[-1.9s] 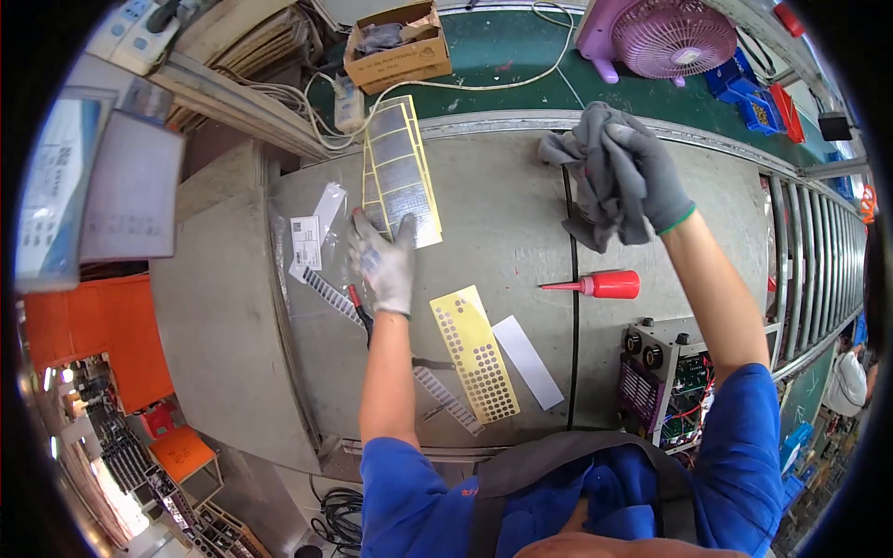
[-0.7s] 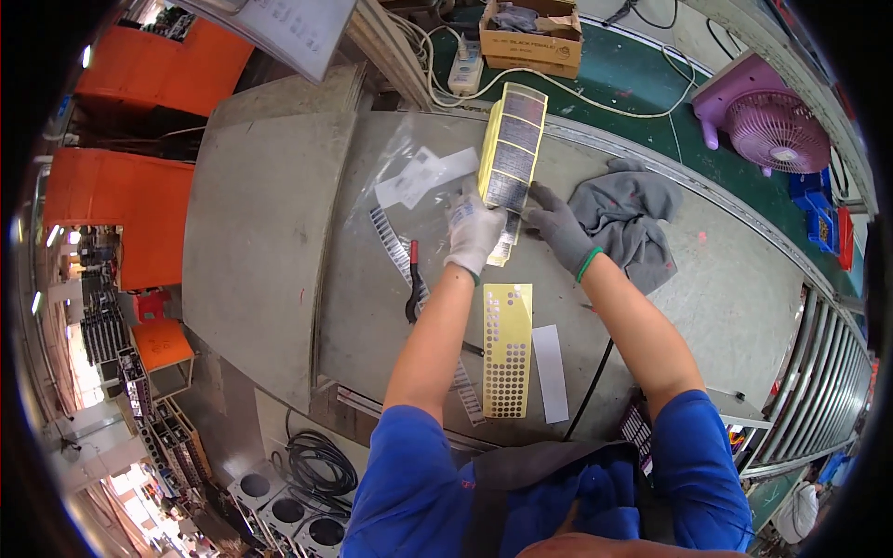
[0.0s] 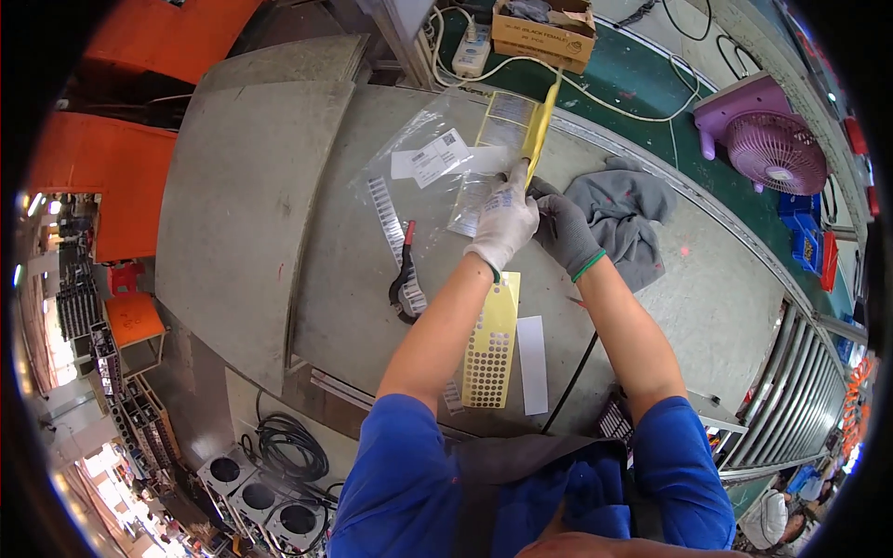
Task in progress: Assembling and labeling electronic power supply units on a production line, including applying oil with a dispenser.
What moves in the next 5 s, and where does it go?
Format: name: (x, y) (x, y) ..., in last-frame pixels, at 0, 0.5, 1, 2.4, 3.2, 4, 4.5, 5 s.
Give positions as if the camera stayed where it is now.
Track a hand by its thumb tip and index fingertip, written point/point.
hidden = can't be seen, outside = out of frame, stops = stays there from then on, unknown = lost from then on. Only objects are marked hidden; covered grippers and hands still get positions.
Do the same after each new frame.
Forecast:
stack of yellow-backed silver label sheets: (539, 133) (519, 157) (533, 165) (531, 174) (536, 163) (489, 158) (456, 168) (456, 168)
single yellow-backed silver label sheet: (494, 151) (494, 151) (494, 151) (548, 146) (513, 135) (493, 155) hidden hidden
left hand: (532, 203)/(521, 167) (494, 209)/(495, 199) (462, 235)/(462, 228) (461, 209)/(472, 187) (478, 239)/(487, 206) (460, 213)/(444, 183) (565, 243)/(560, 207) (623, 327)/(640, 292)
right hand: (533, 198)/(518, 177) (503, 189)/(529, 171) (515, 189)/(526, 177) (519, 195)/(526, 181) (518, 194)/(524, 183) (513, 202)/(517, 191) (715, 301)/(719, 281) (703, 531)/(709, 524)

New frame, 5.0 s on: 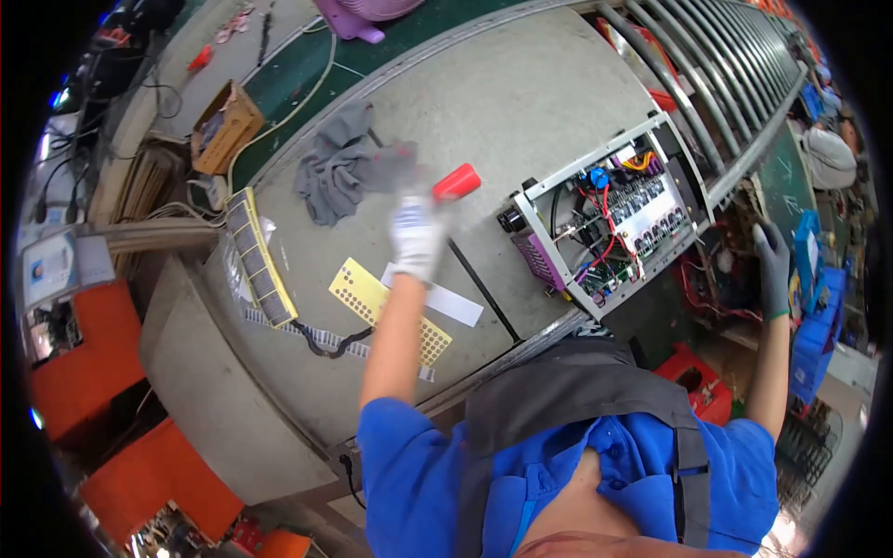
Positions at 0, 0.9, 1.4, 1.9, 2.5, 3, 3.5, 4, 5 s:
red squeeze dispenser bottle: (453, 186) (417, 197) (596, 224) (741, 112) (608, 212) (609, 213) (585, 211) (596, 198) (589, 197)
left hand: (446, 200)/(423, 169) (439, 230)/(436, 206) (597, 278)/(592, 220) (544, 280)/(501, 269) (555, 255)/(499, 236) (557, 255)/(500, 238) (552, 256)/(496, 240) (545, 255)/(496, 244) (548, 266)/(507, 250)
right hand: (757, 230)/(757, 218) (712, 215)/(705, 212) (616, 246)/(580, 206) (735, 105)/(733, 92) (603, 224)/(611, 197) (601, 227)/(607, 202) (571, 222)/(576, 202) (585, 208)/(588, 185) (585, 212)/(584, 188)

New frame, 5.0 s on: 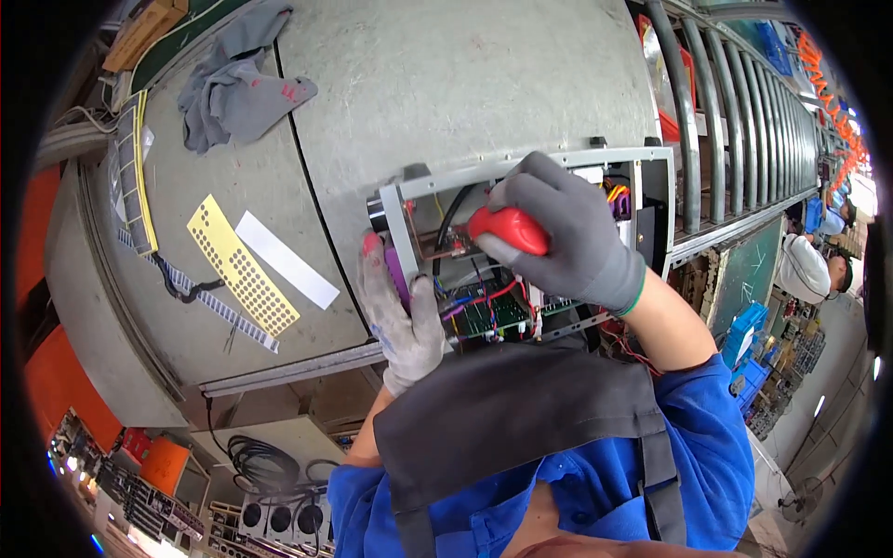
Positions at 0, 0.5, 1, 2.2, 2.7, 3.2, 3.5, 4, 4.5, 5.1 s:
red squeeze dispenser bottle: (505, 229) (497, 220) (682, 211) (675, 240) (691, 237) (706, 218) (706, 286) (631, 290) (626, 283) (603, 327)
open-frame power supply unit: (522, 246) (522, 244) (530, 250) (528, 234) (521, 224) (537, 238) (545, 241) (522, 251) (517, 241) (496, 241)
left hand: (422, 282)/(374, 244) (413, 284)/(366, 246) (429, 271)/(372, 229) (525, 204)/(523, 133) (517, 202)/(512, 132) (572, 204)/(608, 130) (600, 180)/(617, 121) (610, 193)/(614, 162) (610, 182)/(613, 148) (606, 179)/(599, 140)
right hand: (493, 241)/(505, 208) (479, 232)/(488, 197) (709, 216)/(712, 186) (662, 232)/(690, 229) (681, 229)/(705, 226) (725, 225)/(722, 210) (711, 305)/(709, 272) (624, 285)/(649, 287) (621, 278)/(647, 276) (612, 290)/(618, 288)

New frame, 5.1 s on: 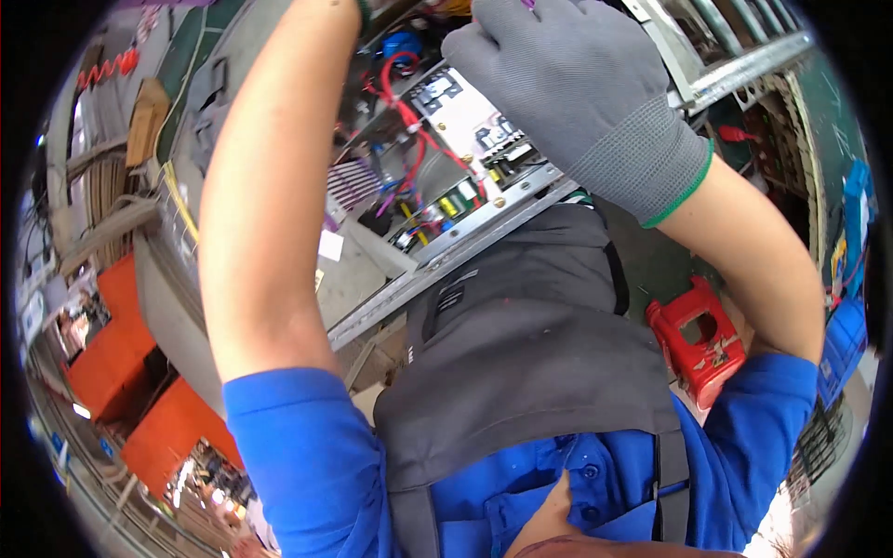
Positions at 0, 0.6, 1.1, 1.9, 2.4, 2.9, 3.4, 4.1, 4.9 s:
red squeeze dispenser bottle: (537, 128) (514, 214) (483, 244) (553, 198) (553, 209) (596, 204) (592, 223) (774, 38) hidden
open-frame power supply unit: (453, 126) (481, 110) (481, 110) (481, 110) (481, 110) (481, 110) (484, 99) outside outside
left hand: outside (265, 225)/(245, 207) (287, 234)/(270, 213) (407, 233)/(418, 211) (410, 234)/(417, 208) (444, 224)/(429, 198) (476, 243)/(449, 203) (241, 48)/(231, 27) outside
right hand: (488, 61)/(491, 51) (527, 249)/(518, 177) (499, 271)/(484, 222) (561, 223)/(565, 165) (557, 234)/(566, 184) (600, 222)/(610, 173) (595, 252)/(604, 199) unknown

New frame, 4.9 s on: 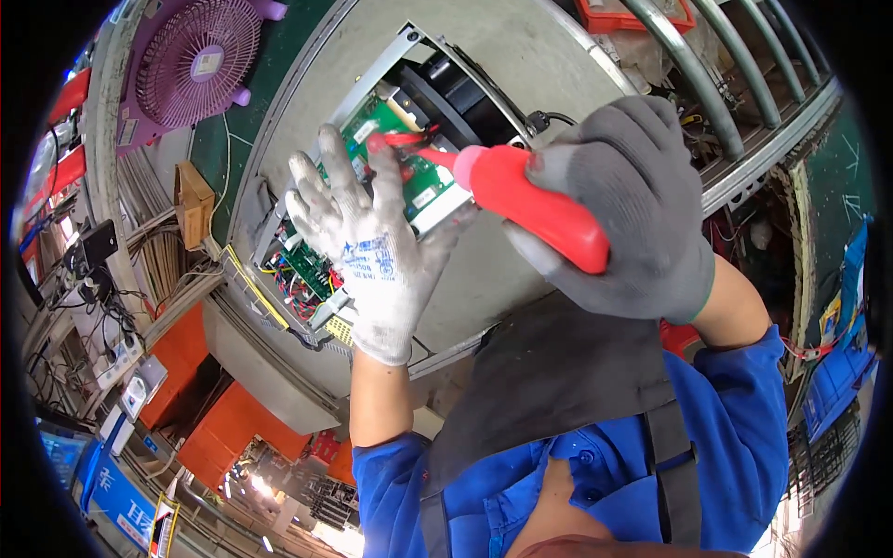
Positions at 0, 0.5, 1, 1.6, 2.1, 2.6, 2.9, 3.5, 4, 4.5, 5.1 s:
red squeeze dispenser bottle: (527, 201) (592, 120) (487, 93) (542, 148) (337, 317) (289, 277) (314, 220) (260, 294) (255, 284) stops
open-frame power supply unit: (391, 188) (391, 188) (391, 188) (391, 188) (391, 188) (391, 188) (368, 132) (382, 113) (373, 105) stops
left hand: (444, 221)/(388, 132) (462, 221)/(377, 136) (467, 217)/(372, 156) (345, 322)/(323, 299) (384, 310)/(330, 286) (320, 301)/(292, 276) (243, 218)/(227, 197) (237, 183)/(219, 167) (225, 174)/(219, 152) (225, 172)/(224, 146) (216, 168)/(222, 142)
right hand: (537, 220)/(535, 165) (582, 160)/(590, 94) (496, 117)/(481, 46) (548, 177)/(597, 25) (370, 335)/(324, 336) (302, 313)/(288, 258) (301, 265)/(319, 166) (285, 295)/(246, 305) (273, 287)/(238, 284) (276, 286)/(238, 295) (270, 280)/(237, 285)

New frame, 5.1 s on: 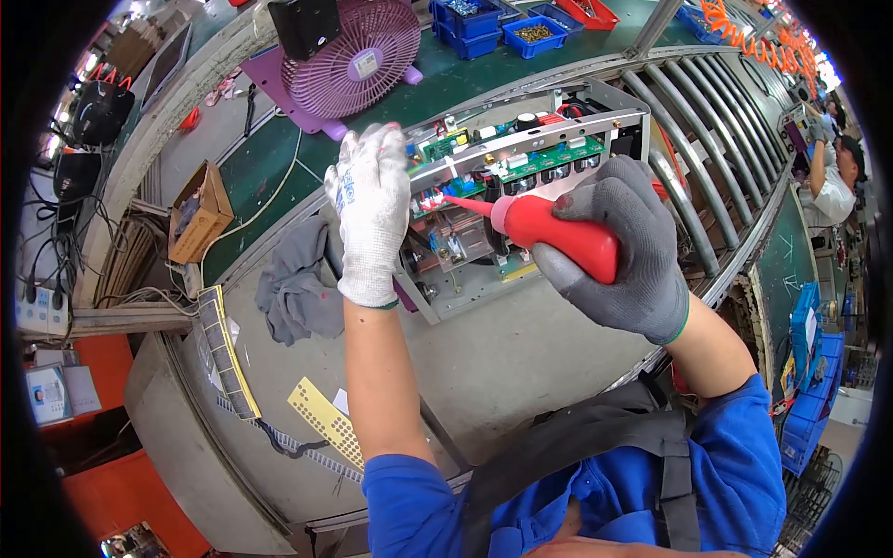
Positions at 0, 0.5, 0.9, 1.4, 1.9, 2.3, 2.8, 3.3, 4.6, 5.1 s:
red squeeze dispenser bottle: (555, 233) (508, 231) (529, 234) (521, 244) (433, 250) (383, 271) (390, 267) (437, 244) (732, 255) (837, 244)
open-frame power supply unit: (513, 190) (513, 192) (507, 193) (508, 193) (484, 206) (493, 200) (493, 198) (489, 187) (613, 271) (613, 271)
left hand: (395, 143)/(393, 131) (395, 134)/(391, 125) (392, 142)/(388, 120) (388, 144)/(392, 111) (404, 142)/(412, 121) (427, 128)/(430, 98) (417, 117)/(429, 100) (402, 122)/(418, 114) (498, 318)/(481, 309) (481, 330)/(460, 309)
right hand: (553, 247)/(572, 217) (509, 242)/(513, 208) (525, 258)/(535, 220) (522, 256)/(529, 230) (441, 258)/(419, 228) (385, 273)/(371, 258) (391, 273)/(381, 255) (433, 253)/(435, 217) (759, 253)/(725, 250) (849, 275)/(838, 257)

